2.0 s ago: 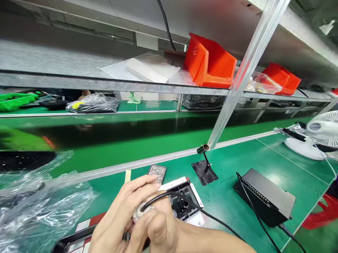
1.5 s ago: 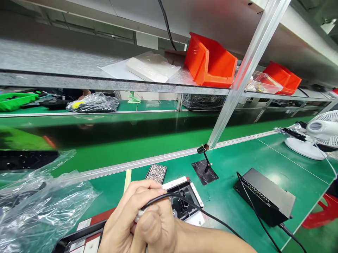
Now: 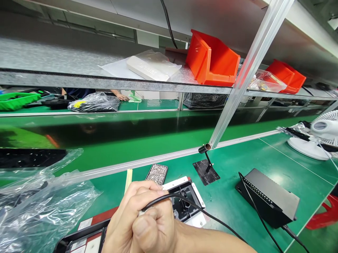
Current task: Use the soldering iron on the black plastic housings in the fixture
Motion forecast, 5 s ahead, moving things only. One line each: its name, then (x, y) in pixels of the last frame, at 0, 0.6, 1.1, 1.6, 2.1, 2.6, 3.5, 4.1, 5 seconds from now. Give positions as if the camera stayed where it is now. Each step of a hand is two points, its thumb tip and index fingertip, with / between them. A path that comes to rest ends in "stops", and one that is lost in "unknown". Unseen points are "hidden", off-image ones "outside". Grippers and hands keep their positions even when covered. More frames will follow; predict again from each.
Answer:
corded soldering iron with yellow handle: (142, 212) (141, 212) (141, 214) (139, 212) (138, 210) (147, 204) (140, 204) (140, 202) (142, 201)
left hand: (149, 209)/(162, 198) (148, 206)/(160, 200) (150, 210)/(161, 199) (145, 209)/(160, 197) (141, 223)/(162, 198) (140, 215)/(162, 194) (138, 211)/(159, 195) (140, 207)/(160, 196) (142, 206)/(160, 196)
right hand: (128, 227)/(146, 225) (128, 227)/(149, 232) (125, 229)/(147, 228) (117, 237)/(144, 227) unknown

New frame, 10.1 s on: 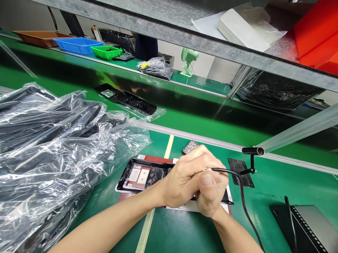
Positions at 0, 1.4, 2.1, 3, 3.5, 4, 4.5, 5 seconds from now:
corded soldering iron with yellow handle: (208, 170) (208, 170) (208, 170) hidden hidden (209, 174) (211, 174) (205, 180)

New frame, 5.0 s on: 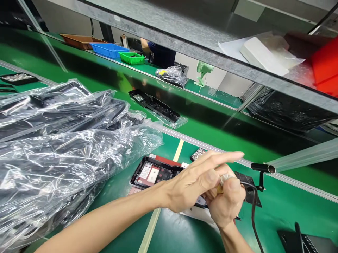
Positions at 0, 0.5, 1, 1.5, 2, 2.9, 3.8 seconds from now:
corded soldering iron with yellow handle: (221, 186) (214, 187) (211, 186) stops
left hand: (221, 173)/(240, 158) (179, 176)/(180, 177) (178, 181)/(177, 184) (179, 181)/(175, 186) stops
right hand: (232, 178)/(215, 191) (233, 171)/(217, 189) stops

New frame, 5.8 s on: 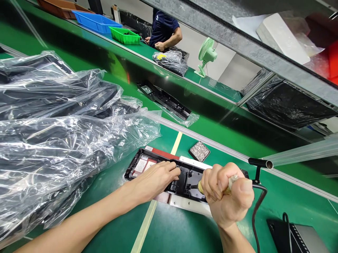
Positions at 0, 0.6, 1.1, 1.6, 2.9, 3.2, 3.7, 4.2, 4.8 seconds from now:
corded soldering iron with yellow handle: (218, 186) (218, 187) (218, 187) (218, 187) (219, 188) (219, 188) (221, 189) (220, 190) (235, 175)
right hand: (244, 174)/(223, 193) (243, 175)/(224, 192) (244, 176)/(224, 193) (243, 176)/(223, 193) (244, 175)/(224, 193) (244, 173)/(223, 192) (243, 172)/(225, 192) (240, 176)/(224, 194) (269, 159)/(246, 176)

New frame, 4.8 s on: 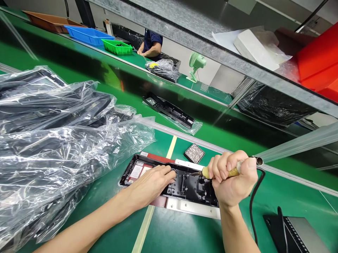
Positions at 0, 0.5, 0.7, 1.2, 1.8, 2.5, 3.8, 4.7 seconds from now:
corded soldering iron with yellow handle: (222, 171) (215, 169) (212, 169) (208, 164) (209, 165) (218, 160) (214, 160) (214, 160)
left hand: (172, 179)/(169, 184) (172, 179)/(169, 185) (172, 179)/(170, 185) (173, 179)/(169, 184) (177, 170)/(176, 175) (235, 151)/(240, 156) (233, 160)/(232, 161) (235, 157)/(233, 161)
right hand: (249, 154)/(231, 171) (236, 153)/(221, 169) (232, 152)/(218, 167) (219, 145)/(209, 162) (219, 145)/(208, 162) (219, 150)/(212, 169) (212, 153)/(212, 172) (210, 152)/(213, 169)

